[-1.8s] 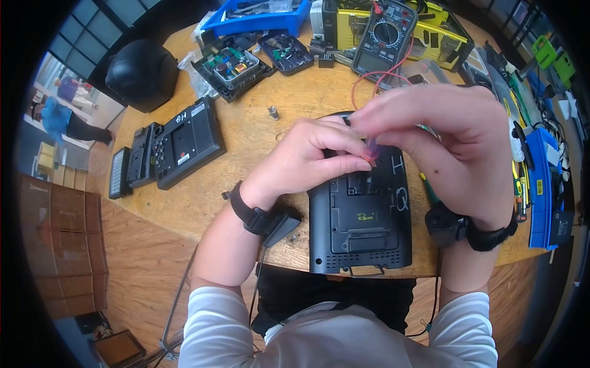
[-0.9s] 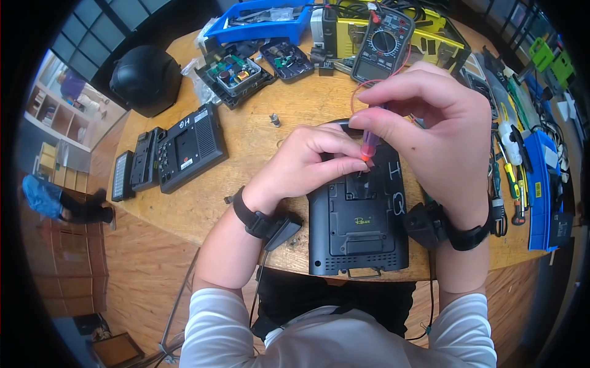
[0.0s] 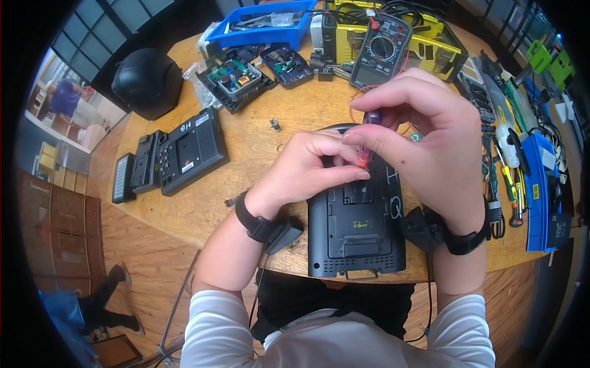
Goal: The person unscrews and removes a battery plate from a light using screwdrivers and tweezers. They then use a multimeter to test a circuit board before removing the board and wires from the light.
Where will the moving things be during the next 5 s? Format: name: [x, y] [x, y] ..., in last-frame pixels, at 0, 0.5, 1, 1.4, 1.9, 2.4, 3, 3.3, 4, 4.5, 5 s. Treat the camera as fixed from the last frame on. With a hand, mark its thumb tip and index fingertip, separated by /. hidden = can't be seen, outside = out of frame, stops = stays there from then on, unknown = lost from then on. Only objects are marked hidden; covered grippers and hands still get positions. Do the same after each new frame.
purple-handled screwdriver with orange collar: [365, 155] [359, 155] [359, 155] [360, 154] [359, 154] [383, 135] [423, 133] [425, 133] [424, 128] stops
left hand: [361, 176]/[364, 165] [362, 179]/[365, 165] [360, 176]/[357, 166] [361, 175]/[359, 162] [362, 173]/[359, 166] [351, 177]/[355, 171] [354, 182]/[355, 174] [356, 173]/[356, 163] [258, 107]/[255, 106] [251, 107]/[253, 102] [262, 118]/[265, 112]
right hand: [369, 134]/[358, 101] [354, 142]/[345, 108] [363, 144]/[337, 103] [364, 143]/[335, 104] [362, 147]/[342, 101] [401, 129]/[372, 90] [446, 125]/[425, 69] [444, 126]/[425, 70] [446, 122]/[428, 68] [446, 121]/[430, 70] [449, 121]/[433, 69]

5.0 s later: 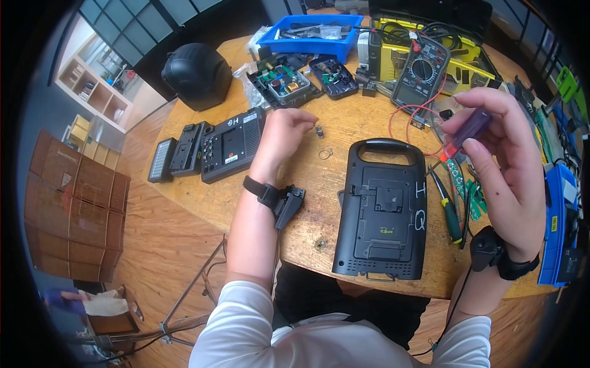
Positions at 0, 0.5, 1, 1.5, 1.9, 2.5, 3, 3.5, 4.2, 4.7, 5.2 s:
purple-handled screwdriver with orange collar: [453, 146] [451, 146] [417, 170] [418, 180] [415, 183] [410, 187] [414, 194] [414, 195] [411, 191] [422, 186] [416, 183]
left hand: [307, 124]/[311, 119] [303, 120]/[305, 113] [366, 166]/[370, 160] [378, 199]/[385, 193] [378, 199]/[385, 192] [378, 201]/[385, 191] [404, 207]/[407, 194] [396, 206]/[411, 200] [403, 208]/[406, 201] [408, 212]/[408, 197] [410, 206]/[415, 200]
right hand: [470, 142]/[460, 96] [470, 143]/[458, 97] [432, 161]/[430, 132] [429, 167]/[427, 146] [427, 170]/[425, 148] [421, 179]/[416, 161] [425, 192]/[410, 173] [429, 184]/[420, 167] [427, 172]/[422, 152] [321, 241]/[309, 234] [416, 269]/[413, 267]

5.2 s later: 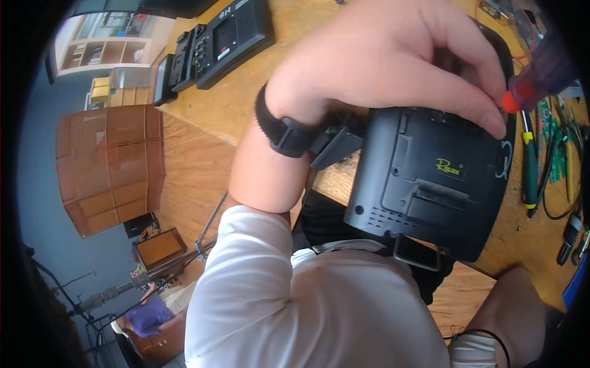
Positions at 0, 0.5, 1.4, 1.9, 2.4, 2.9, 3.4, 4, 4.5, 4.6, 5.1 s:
purple-handled screwdriver with orange collar: [522, 94] [518, 103] [513, 103] [520, 113] [530, 121] [518, 104] [526, 118] [524, 96] [522, 92] [525, 92] [545, 90]
left hand: [504, 142]/[515, 130] [474, 132]/[490, 115] [478, 134]/[483, 120] [485, 134]/[490, 119] [492, 140]/[502, 120] [485, 133]/[487, 111] [487, 135]/[493, 121] [481, 133]/[489, 114] [478, 136]/[482, 114] [479, 144]/[485, 118] [475, 127]/[481, 108]
right hand: [473, 273]/[471, 290] [467, 340]/outside unknown

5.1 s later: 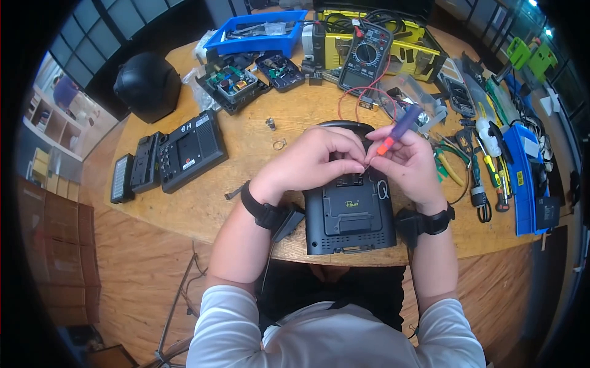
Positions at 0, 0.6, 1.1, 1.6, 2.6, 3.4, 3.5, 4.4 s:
purple-handled screwdriver with orange collar: [387, 144] [400, 127] [401, 126] [400, 141] [398, 147] [399, 152] [400, 148] [397, 138]
small black battery mounting plate: [349, 179] [359, 179] [354, 177] [357, 170] hidden hidden hidden hidden
left hand: [358, 179]/[358, 169] [353, 189]/[364, 175] [353, 185]/[365, 168] [353, 177]/[362, 160] [358, 181]/[359, 177] [359, 191]/[357, 180] [357, 191]/[355, 182] [358, 180]/[357, 170]
right hand: [369, 162]/[367, 132] [389, 131]/[389, 110] [389, 131]/[387, 113] [397, 154]/[384, 138] [395, 164]/[381, 142] [395, 169]/[383, 147] [395, 165]/[384, 143] [390, 146]/[384, 129]

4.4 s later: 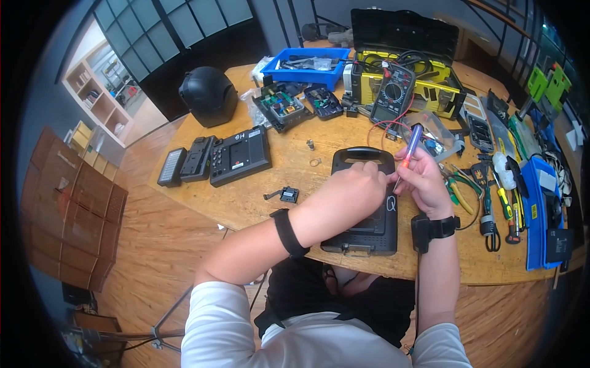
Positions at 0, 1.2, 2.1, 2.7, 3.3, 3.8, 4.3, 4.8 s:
purple-handled screwdriver with orange collar: [406, 161] [405, 161] [404, 161] [402, 161] [402, 160] [401, 161] [410, 156] [403, 175]
small black battery mounting plate: hidden [357, 183] [357, 183] [357, 183] [360, 180] [358, 169] [361, 166] [374, 169]
left hand: [368, 190]/[369, 182] [303, 145]/[299, 134] [304, 148]/[301, 135] [301, 148]/[296, 136] [352, 194]/[367, 173] [357, 166]/[364, 160] [358, 162]/[364, 153] [361, 171]/[358, 164]
right hand: [399, 167]/[396, 154] [396, 167]/[394, 155] [395, 168]/[393, 156] [395, 167]/[393, 156] [392, 167]/[390, 156] [392, 168]/[390, 157] [402, 160]/[403, 142] [379, 178]/[379, 158]

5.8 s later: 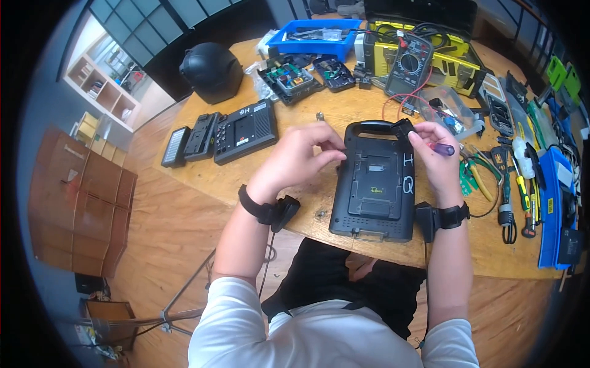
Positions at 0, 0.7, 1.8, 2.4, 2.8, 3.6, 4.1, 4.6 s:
left hand: [341, 156]/[338, 149] [347, 166]/[343, 155] [382, 154]/[383, 147] [390, 129]/[391, 123] [393, 140]/[396, 131] [391, 142]/[397, 140] [395, 142]/[385, 128] [390, 141]/[384, 132]
right hand: [409, 134]/[411, 128] [413, 132]/[415, 125] [405, 145]/[411, 121] stops

